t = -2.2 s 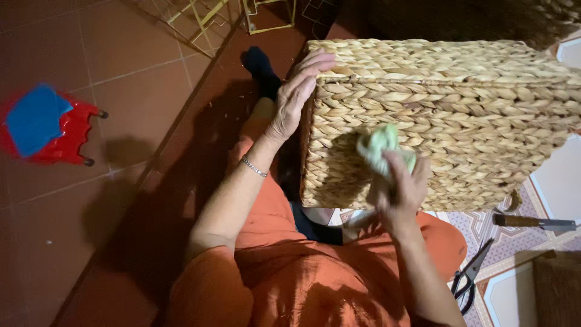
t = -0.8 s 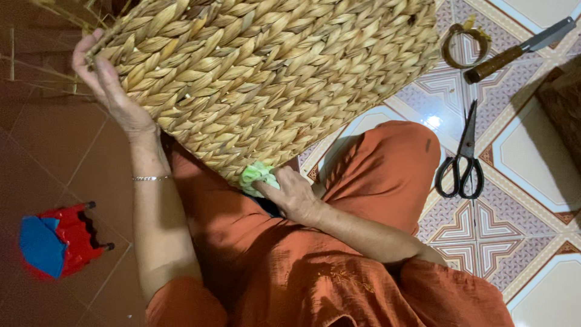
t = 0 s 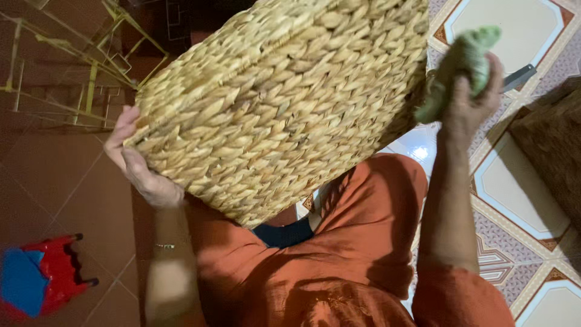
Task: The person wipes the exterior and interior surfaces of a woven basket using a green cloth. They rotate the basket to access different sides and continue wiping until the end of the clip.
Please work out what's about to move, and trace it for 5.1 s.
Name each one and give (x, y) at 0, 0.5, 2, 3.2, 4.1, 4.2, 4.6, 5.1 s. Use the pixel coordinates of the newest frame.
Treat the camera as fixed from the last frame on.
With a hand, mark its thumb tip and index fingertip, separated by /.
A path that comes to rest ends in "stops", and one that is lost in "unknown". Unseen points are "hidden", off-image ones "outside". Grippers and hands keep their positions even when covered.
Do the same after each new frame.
woven rectangular basket: (286, 104) (286, 97) (288, 97) (310, 116) (324, 128) (324, 130) (336, 121) (309, 121)
green cloth: (461, 68) (300, 157) (439, 54) (318, 81) (456, 41) (389, 54) (173, 190) (460, 48)
left hand: (130, 148)/(131, 126) (143, 133)/(127, 108) (199, 186)/(161, 154) (208, 206)/(191, 178) (219, 197)/(206, 174) (216, 201)/(210, 173) (249, 202)/(224, 183) (203, 195)/(193, 174)
right hand: (459, 81)/(481, 57) (321, 169)/(311, 155) (427, 87)/(453, 60) (317, 119)/(316, 98) (443, 80)/(456, 54) (382, 84)/(386, 57) (203, 216)/(171, 203) (453, 71)/(460, 52)

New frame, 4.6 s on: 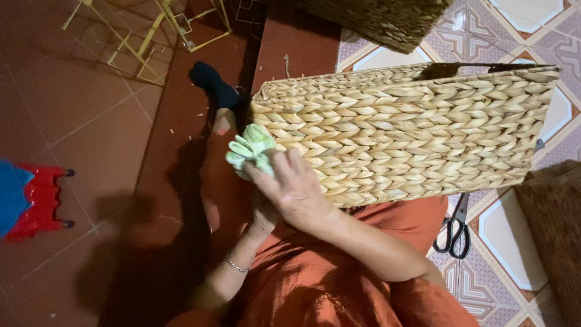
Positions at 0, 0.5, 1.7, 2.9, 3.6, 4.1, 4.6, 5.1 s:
woven rectangular basket: (399, 134) (373, 127) (362, 132) (387, 94) (306, 85) (322, 91) (327, 79) (337, 65)
green cloth: (251, 151) (539, 102) (542, 125) (505, 167) (334, 159) (413, 141) (445, 58) (348, 60)
left hand: (290, 186)/(271, 161) (256, 166)/(247, 144) (248, 164)/(237, 148) (233, 25)/(218, 12) (311, 173)/(302, 143) (312, 136)/(304, 141) (260, 48)/(248, 46) (260, 6)/(247, 37)
right hand: (269, 184)/(249, 162) (523, 121)/(540, 106) (528, 140)/(547, 134) (494, 182)/(518, 164) (338, 161)/(343, 147) (421, 147)/(435, 129) (435, 83)/(472, 55) (338, 81)/(339, 58)

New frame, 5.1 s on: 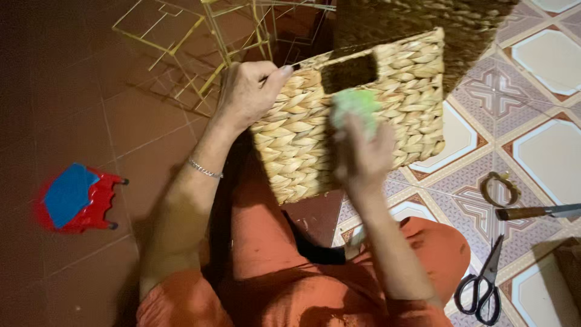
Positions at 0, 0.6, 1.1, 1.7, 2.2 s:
woven rectangular basket: (347, 114) (345, 113) (347, 100) (344, 104) (342, 107)
green cloth: (355, 110) (403, 119) (282, 179) (448, 99) (458, 62)
left hand: (287, 69)/(276, 90) (285, 65)/(277, 80) (278, 56)/(267, 82) (277, 56)/(271, 78) (278, 48)/(272, 73)
right hand: (347, 126)/(347, 108) (397, 134)/(402, 125) (284, 198)/(280, 184) (449, 114)/(456, 101) (456, 87)/(473, 68)

